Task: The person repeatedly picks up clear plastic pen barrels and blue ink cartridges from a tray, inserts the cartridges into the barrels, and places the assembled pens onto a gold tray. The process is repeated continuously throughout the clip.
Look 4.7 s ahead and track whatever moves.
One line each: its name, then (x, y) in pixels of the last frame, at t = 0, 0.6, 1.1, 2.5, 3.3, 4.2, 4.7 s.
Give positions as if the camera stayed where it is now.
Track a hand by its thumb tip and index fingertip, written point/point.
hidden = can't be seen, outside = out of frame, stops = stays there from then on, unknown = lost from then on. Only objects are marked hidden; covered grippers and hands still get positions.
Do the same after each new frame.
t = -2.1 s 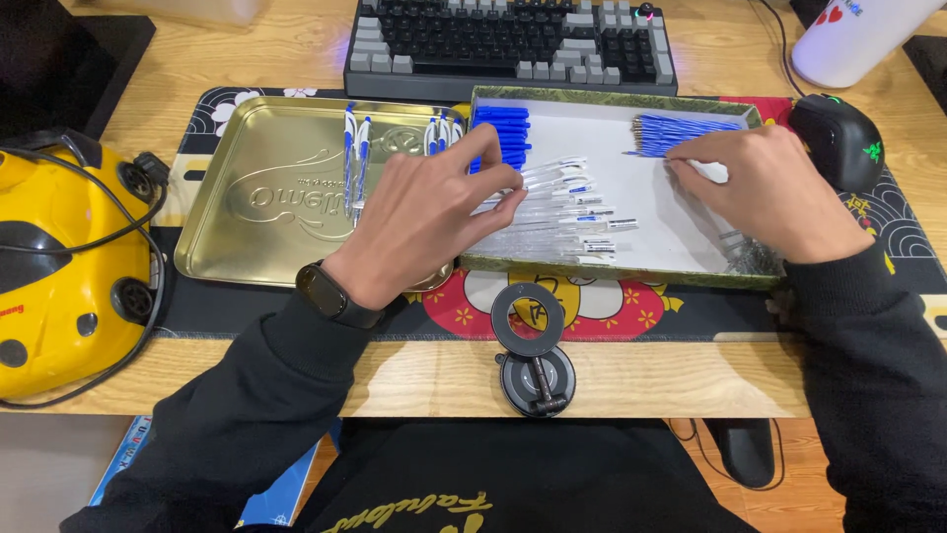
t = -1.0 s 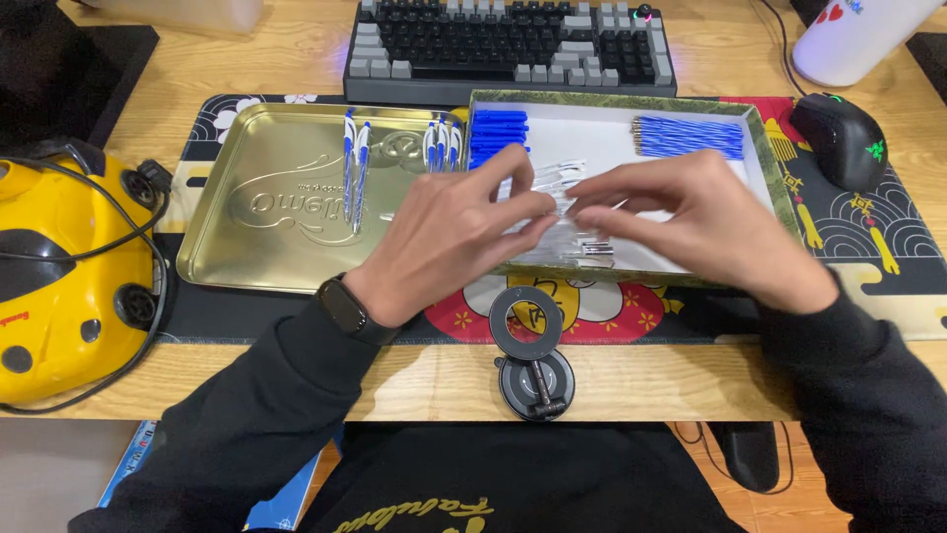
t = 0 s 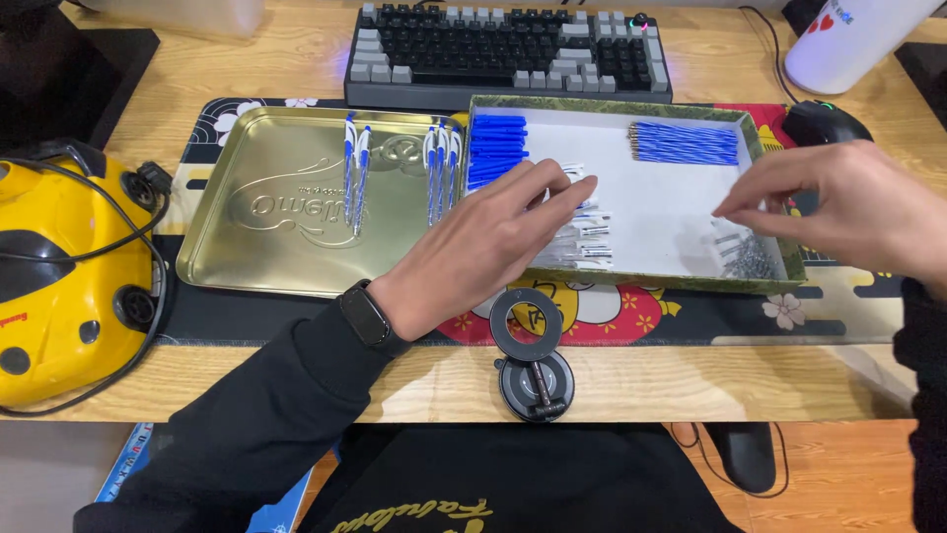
clear pen barrel with white clip: (431, 154) (431, 154) (431, 154) (431, 154) (423, 150) (476, 107) (546, 161)
blue pen plunger: hidden hidden hidden hidden hidden (488, 80) (575, 137)
left hand: (540, 213)/(589, 186) (575, 232)/(592, 211) (581, 244)/(563, 233) (427, 171)/(411, 175) (406, 183)/(401, 186) (463, 140)/(473, 95) (524, 194)/(540, 167)
right hand: (737, 219)/(725, 219) (712, 222)/(719, 224) (626, 263)/(643, 269) (619, 251)/(643, 257) (626, 249)/(638, 267) (604, 190)/(606, 209) (574, 227)/(575, 244)

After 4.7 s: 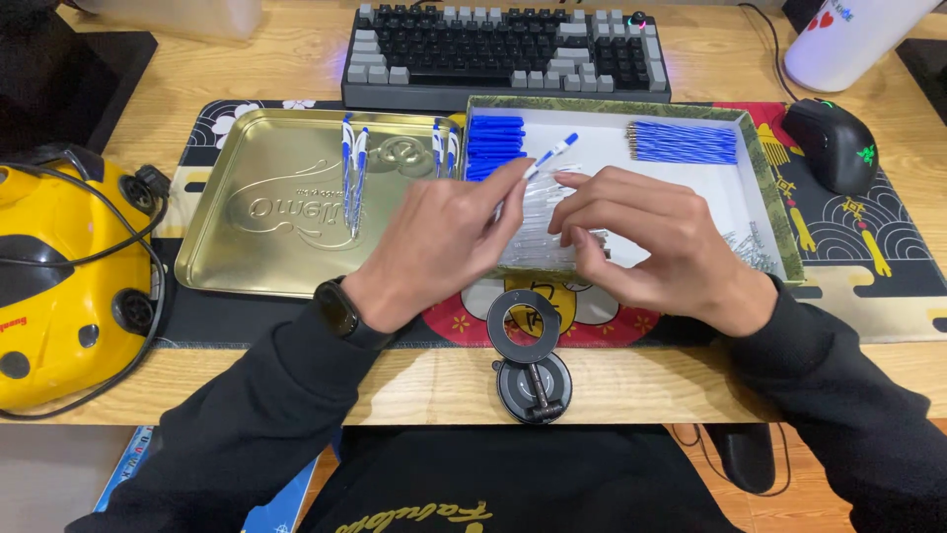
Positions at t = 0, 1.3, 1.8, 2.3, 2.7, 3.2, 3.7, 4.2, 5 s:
clear pen barrel with white clip: (537, 166) (539, 165) (538, 163) (539, 162) (549, 156) (545, 177) (562, 188) (513, 205) (501, 212)
blue pen plunger: (570, 139) (570, 139) (565, 138) (559, 140) (585, 135) (592, 170) (596, 182) (606, 182) (588, 197)
left hand: (519, 196)/(535, 169) (524, 196)/(537, 162) (525, 200)/(539, 148) (524, 209)/(535, 146) (515, 184)/(544, 144) (546, 193)/(538, 176) (556, 208)/(552, 178) (539, 200)/(587, 171) (554, 219)/(537, 219)
right hand: (568, 230)/(569, 247) (542, 240)/(547, 250) (544, 232)/(547, 245) (555, 240)/(561, 255) (612, 131)/(614, 206) (604, 140)/(628, 213) (606, 157)/(646, 216) (608, 150)/(693, 200) (606, 165)/(635, 233)

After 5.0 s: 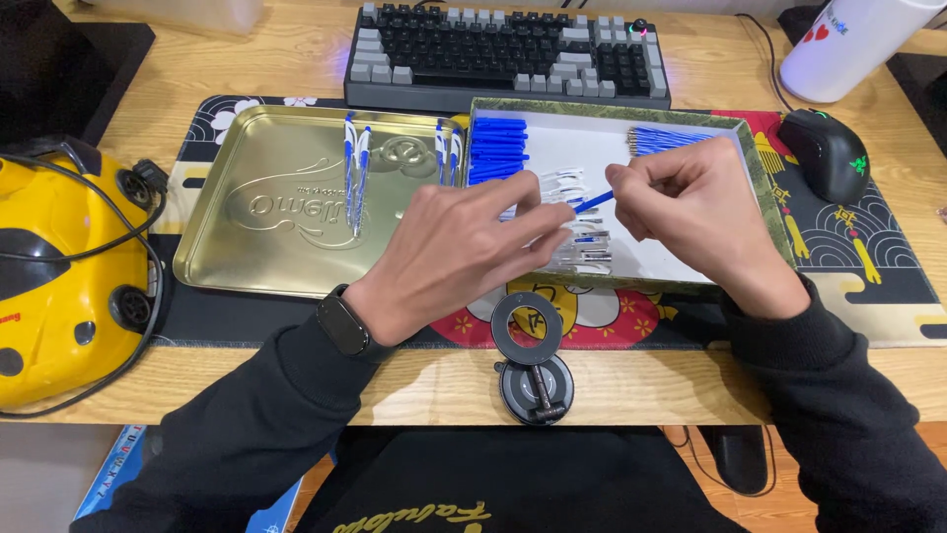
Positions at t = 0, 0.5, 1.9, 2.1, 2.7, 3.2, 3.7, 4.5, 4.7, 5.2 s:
clear pen barrel with white clip: (511, 216) (515, 219) (526, 257) (523, 254) (506, 230) (507, 231) (517, 224) (368, 209) stops
blue pen plunger: (593, 201) (581, 189) (554, 197) (549, 194) (543, 195) (548, 218) (588, 192) (622, 187) (628, 187) (633, 184)
thin blue ink cartridge: hidden hidden (554, 273) (549, 267) (534, 237) (535, 234) (549, 196) (558, 192) stops
left hand: (560, 223)/(544, 223) (549, 227)/(531, 233) (558, 224)/(534, 225) (555, 233)/(519, 227) (513, 204)/(498, 215) (515, 196)/(493, 212) (547, 223)/(538, 179) (530, 203)/(522, 191) (527, 202)/(515, 193) (520, 202)/(512, 190)
right hand: (611, 171)/(640, 239) (599, 162)/(606, 227) (572, 205)/(556, 200) (572, 201)/(555, 204) (574, 206)/(540, 213) (534, 255)/(527, 231) (563, 209)/(555, 200) (582, 193)/(588, 212) (589, 191)/(593, 213) (594, 188)/(603, 215)

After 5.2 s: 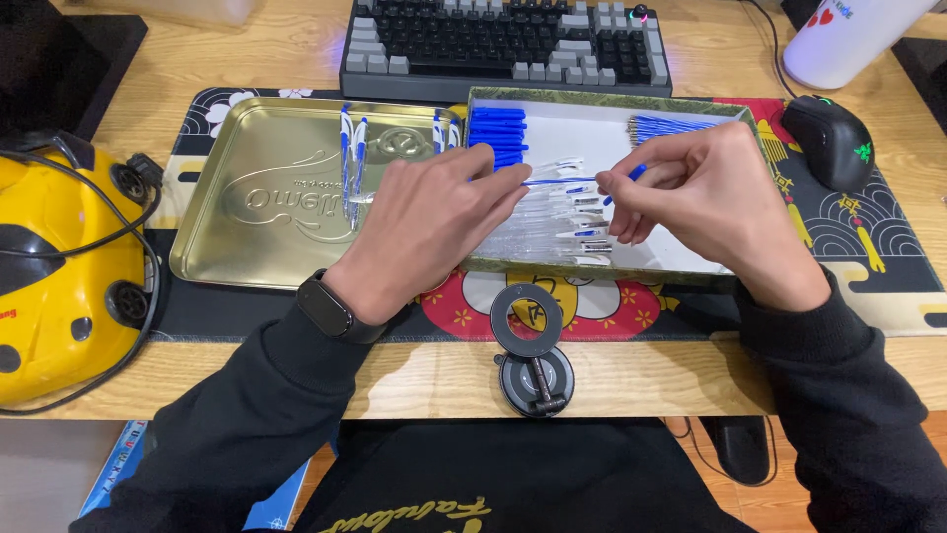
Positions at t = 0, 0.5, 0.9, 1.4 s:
blue pen plunger: (635, 173) (639, 171) (644, 167) (647, 120)
thin blue ink cartridge: (559, 181) (560, 179) (562, 176) (575, 165)
right hand: (595, 178)/(605, 205) (603, 177)/(610, 201) (604, 174)/(615, 199) (626, 122)/(612, 174)

